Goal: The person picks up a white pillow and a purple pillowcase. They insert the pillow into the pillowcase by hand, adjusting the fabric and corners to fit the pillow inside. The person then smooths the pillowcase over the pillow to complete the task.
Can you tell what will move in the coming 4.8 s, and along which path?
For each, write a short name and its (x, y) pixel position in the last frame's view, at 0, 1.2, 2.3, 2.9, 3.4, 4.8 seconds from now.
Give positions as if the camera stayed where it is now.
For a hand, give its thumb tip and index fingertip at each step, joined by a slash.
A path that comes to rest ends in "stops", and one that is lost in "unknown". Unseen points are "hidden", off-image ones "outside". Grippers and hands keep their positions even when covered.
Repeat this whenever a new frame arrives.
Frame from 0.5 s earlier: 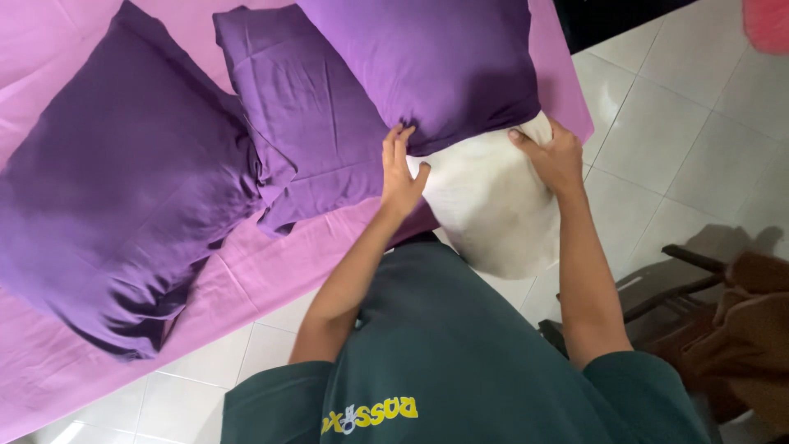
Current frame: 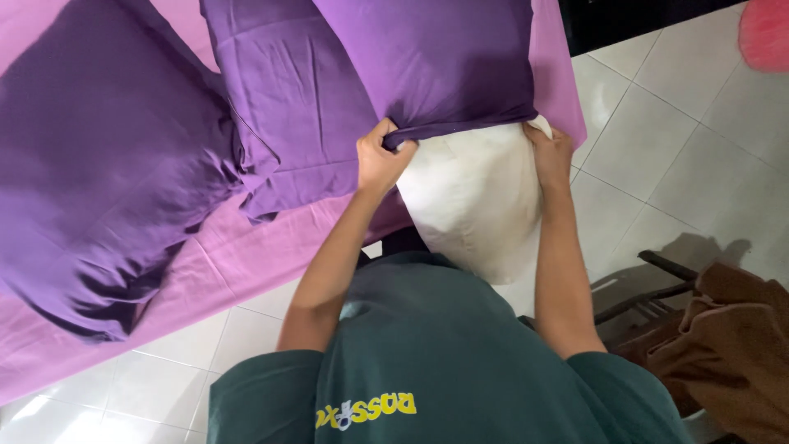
long white bolster pillow: (475, 195) (462, 202) (435, 219) (435, 210) (432, 216) (436, 210)
purple bolster pillowcase: (444, 59) (453, 39) (438, 61) (439, 64) (439, 60) (446, 76)
left hand: (409, 142)/(400, 143) (398, 160)/(399, 123) (404, 149)/(410, 134) (423, 138)/(426, 134) (451, 113)/(449, 110) (403, 117)/(393, 130)
right hand: (523, 125)/(524, 130) (508, 119)/(511, 130) (462, 139)/(458, 139) (473, 166)/(497, 145) (475, 173)/(481, 152) (458, 185)/(483, 177)

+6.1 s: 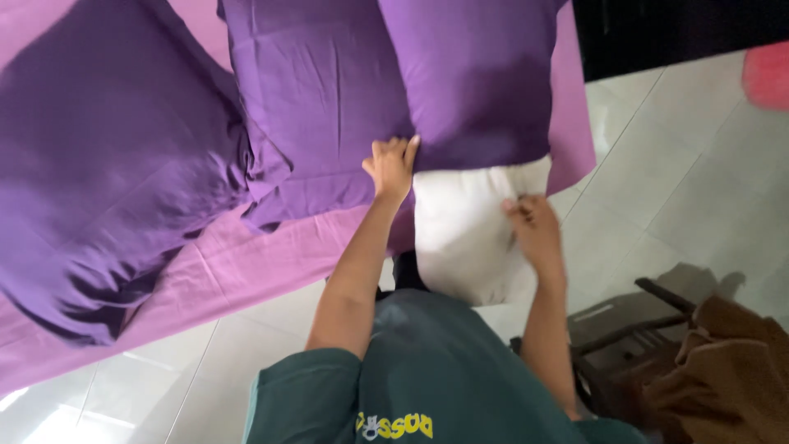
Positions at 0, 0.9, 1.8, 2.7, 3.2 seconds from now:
long white bolster pillow: (471, 232) (705, 201) (597, 128) (590, 159) (594, 150)
purple bolster pillowcase: (475, 80) (404, 92) (427, 150) (428, 214) (401, 157)
left hand: (418, 140)/(411, 156) (444, 191)/(436, 203) (258, 172)/(261, 187) (290, 280)/(286, 294) (182, 152)/(207, 163)
right hand: (503, 205)/(513, 212) (659, 125)/(653, 153) (358, 149)/(393, 123) (572, 67)/(561, 82) (431, 193)/(441, 207)

